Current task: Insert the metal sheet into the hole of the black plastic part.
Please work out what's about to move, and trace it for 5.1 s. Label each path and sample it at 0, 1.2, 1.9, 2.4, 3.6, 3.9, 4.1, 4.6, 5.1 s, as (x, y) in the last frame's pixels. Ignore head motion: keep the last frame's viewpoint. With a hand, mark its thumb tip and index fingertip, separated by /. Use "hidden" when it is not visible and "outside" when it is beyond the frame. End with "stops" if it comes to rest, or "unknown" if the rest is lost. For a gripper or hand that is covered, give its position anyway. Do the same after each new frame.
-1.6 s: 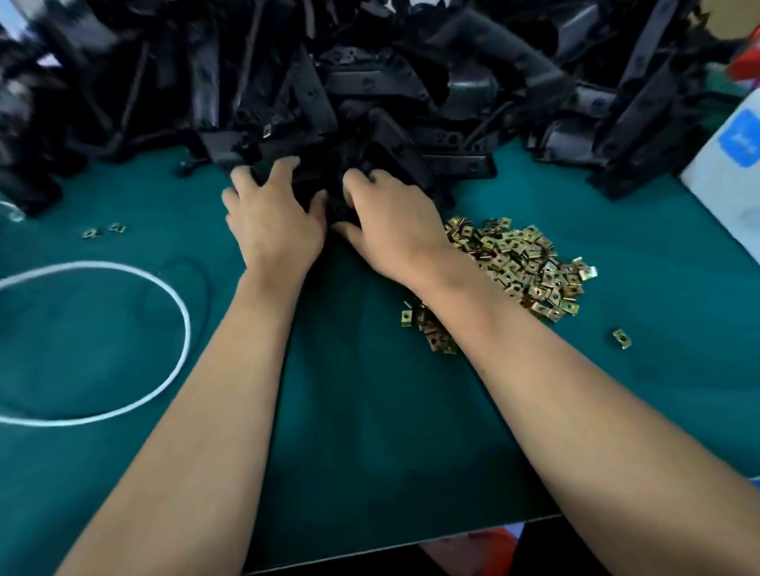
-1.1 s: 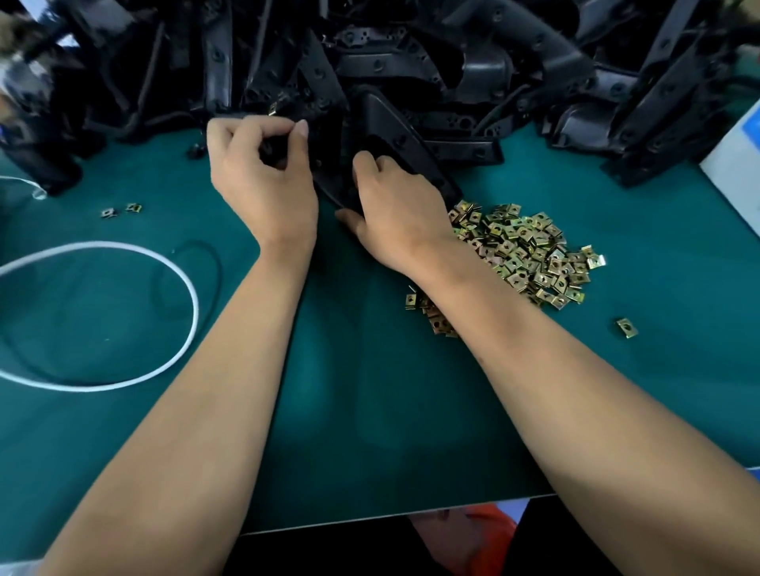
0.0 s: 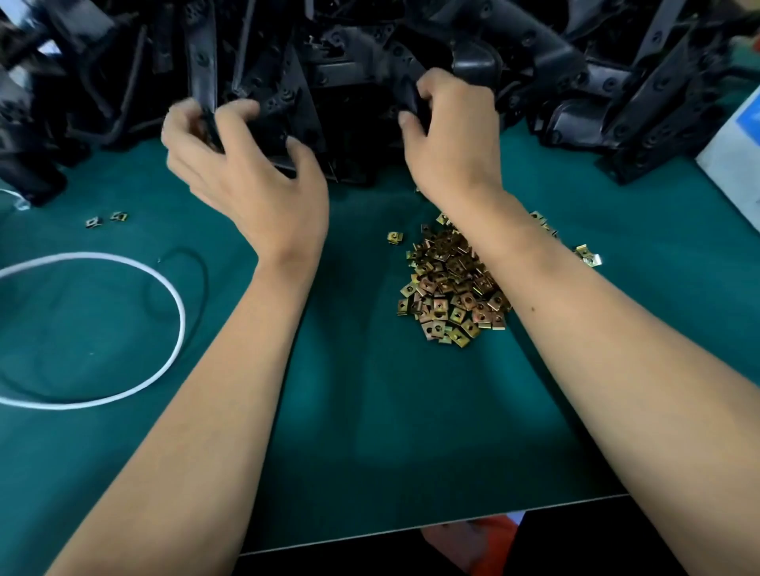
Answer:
black angled plastic bracket: (406, 101) (326, 253) (330, 247) (335, 250) stops
left hand: (289, 149)/(258, 118) (391, 216)/(391, 192) (357, 146)/(348, 212) (370, 153)/(380, 206) (378, 154)/(373, 205) (373, 150)/(370, 207) (379, 153)/(372, 206) (380, 155)/(371, 207) (377, 153)/(378, 207)
right hand: (407, 110)/(418, 103) (397, 192)/(388, 189) (391, 194)/(385, 191) (385, 191)/(382, 187) (382, 196)/(397, 176) (392, 189)/(402, 167) (388, 193)/(401, 172) stops

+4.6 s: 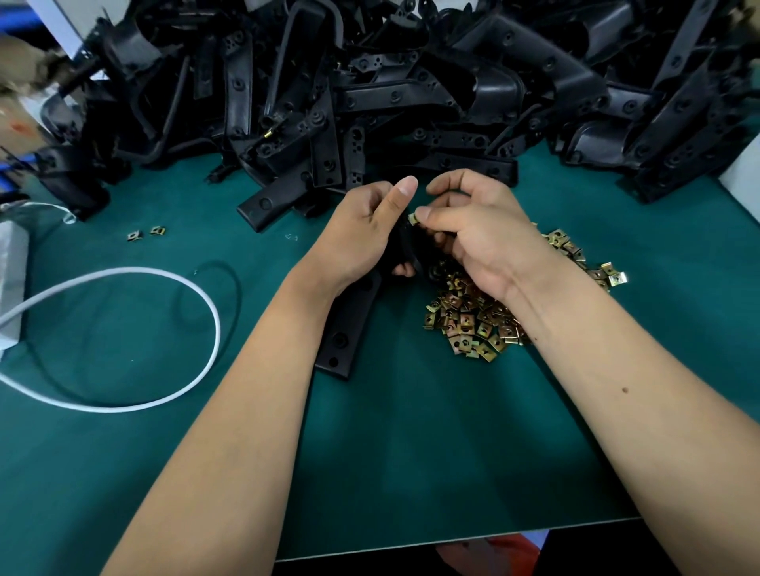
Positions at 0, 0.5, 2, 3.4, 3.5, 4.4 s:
black angled plastic bracket: (369, 268) (367, 267) (347, 256) (381, 258) (381, 258) (372, 243)
small brass metal clip: (413, 220) (414, 216) (361, 197) (385, 195) (383, 195) (366, 186)
left hand: (411, 176)/(398, 223) (408, 173)/(405, 224) (388, 239)/(373, 207) (426, 232)/(396, 201) (425, 232)/(395, 201) (413, 212)/(377, 196)
right hand: (414, 216)/(425, 193) (416, 212)/(425, 190) (414, 215)/(419, 223) (416, 200)/(423, 203) (415, 201)/(422, 205) (418, 194)/(415, 198)

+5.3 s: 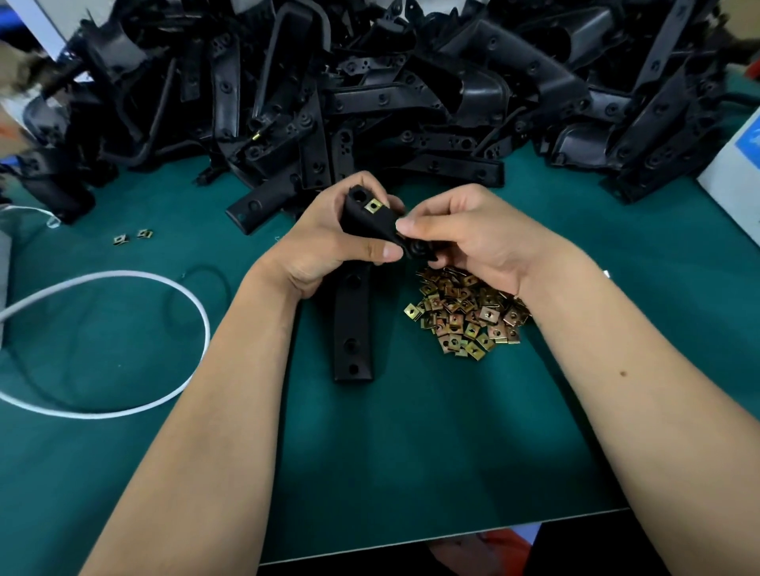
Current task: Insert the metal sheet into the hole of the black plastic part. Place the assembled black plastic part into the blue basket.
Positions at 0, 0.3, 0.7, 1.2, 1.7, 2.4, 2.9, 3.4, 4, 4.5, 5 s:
black angled plastic bracket: (355, 268) (353, 265) (324, 277) (322, 275) (324, 272) (332, 271) (335, 266) (466, 229) outside outside hidden
small brass metal clip: (373, 205) (374, 202) (355, 211) (344, 209) (346, 209) (352, 209) (347, 201) (503, 151) hidden hidden hidden
small brass metal clip: (400, 226) (401, 226) (393, 224) (382, 222) (384, 232) (383, 232) (378, 224) hidden hidden hidden hidden
left hand: (398, 256)/(382, 213) (408, 250)/(385, 211) (382, 260)/(369, 219) (372, 258)/(353, 217) (376, 258)/(358, 219) (384, 260)/(361, 224) (382, 249)/(359, 217) (518, 165)/(518, 163) outside outside outside
right hand: (399, 230)/(402, 239) (399, 227)/(403, 235) (418, 208)/(418, 216) (381, 218)/(380, 229) (381, 228)/(383, 235) (382, 230)/(383, 239) (377, 199)/(379, 244) (532, 180)/(537, 204) outside outside outside

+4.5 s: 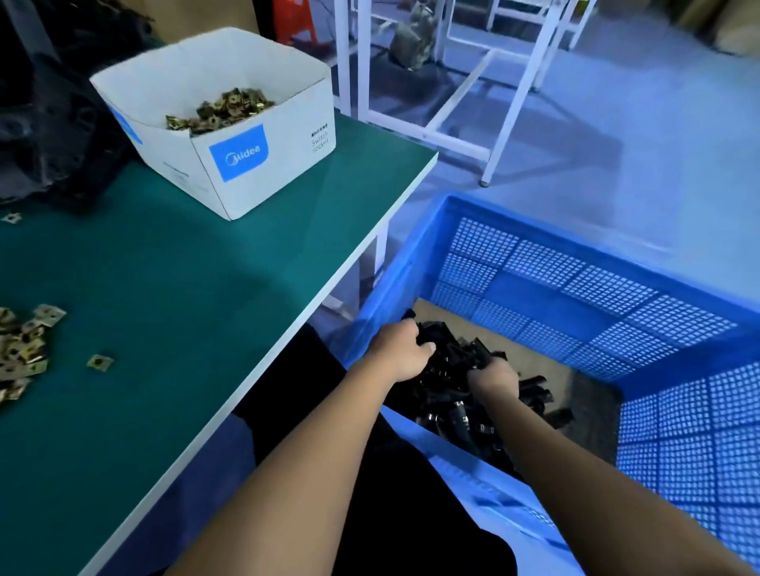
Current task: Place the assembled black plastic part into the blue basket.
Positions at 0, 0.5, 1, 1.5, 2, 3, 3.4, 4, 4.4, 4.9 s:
left hand: (432, 342)/(413, 339) (351, 178)/(351, 183) outside outside outside outside outside outside outside outside
right hand: (473, 375)/(476, 379) (351, 201)/(348, 210) outside outside outside outside outside outside outside outside

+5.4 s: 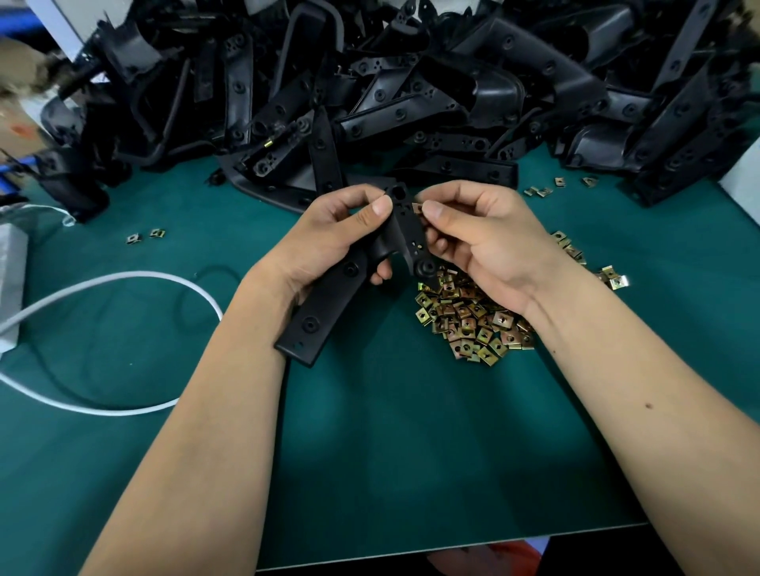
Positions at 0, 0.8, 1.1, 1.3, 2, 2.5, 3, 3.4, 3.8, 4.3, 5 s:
black angled plastic bracket: (359, 257) (372, 263) (381, 264) (362, 241) (349, 242) (345, 243) (343, 244) (344, 253) (348, 258) (348, 261) (363, 270)
small brass metal clip: (418, 208) (427, 220) (429, 223) (393, 181) (368, 179) (360, 175) (357, 176) (373, 186) (381, 189) (384, 194) (406, 206)
left hand: (392, 202)/(394, 216) (414, 214)/(411, 228) (417, 216)/(413, 227) (380, 180)/(390, 212) (389, 217)/(378, 198) (384, 212)/(375, 195) (384, 211)/(371, 197) (394, 228)/(387, 207) (398, 233)/(386, 212) (401, 239)/(392, 219) (421, 247)/(416, 228)
right hand: (425, 216)/(418, 207) (434, 225)/(437, 193) (436, 224)/(439, 192) (455, 205)/(456, 193) (446, 225)/(450, 226) (406, 263)/(408, 248) (429, 209)/(426, 214) (438, 209)/(415, 202) (420, 216)/(425, 215) (420, 223)/(428, 218) (427, 234)/(439, 222)

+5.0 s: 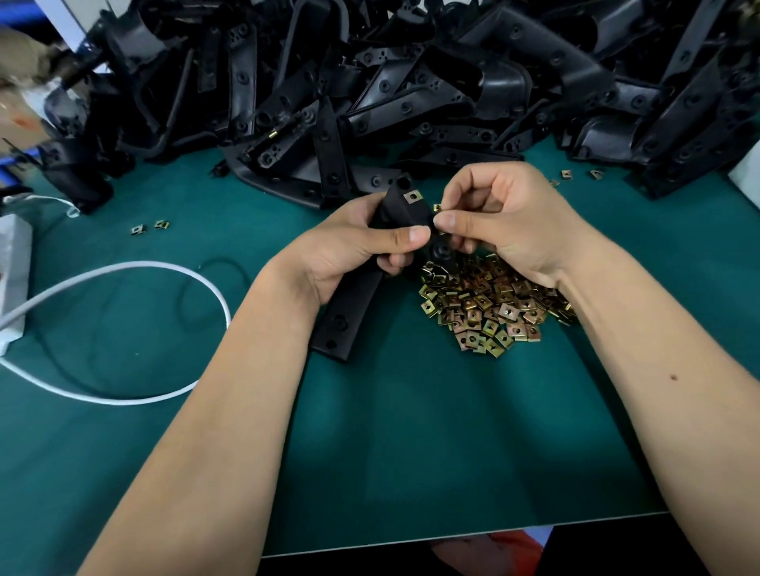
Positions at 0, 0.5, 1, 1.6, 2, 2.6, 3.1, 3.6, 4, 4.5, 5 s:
black angled plastic bracket: (369, 261) (377, 252) (373, 252) (386, 242) (380, 243) (386, 245) (381, 238) (400, 239) (730, 225) outside outside
small brass metal clip: (412, 196) (411, 177) (407, 182) (401, 172) (398, 170) (400, 174) (393, 170) (421, 169) outside hidden hidden
small brass metal clip: (437, 209) (438, 200) (438, 213) (433, 197) (428, 197) (433, 199) (432, 194) (449, 197) hidden hidden hidden
left hand: (427, 238)/(422, 219) (428, 219)/(415, 199) (419, 219)/(409, 204) (422, 205)/(405, 196) (399, 186)/(397, 172) (402, 189)/(397, 174) (393, 187)/(391, 165) (415, 184)/(416, 172) outside outside outside
right hand: (434, 224)/(445, 212) (440, 199)/(439, 203) (442, 208)/(444, 225) (436, 191)/(425, 207) (420, 207)/(419, 204) (420, 212)/(423, 210) (417, 211)/(427, 206) (434, 204)/(446, 216) outside outside outside

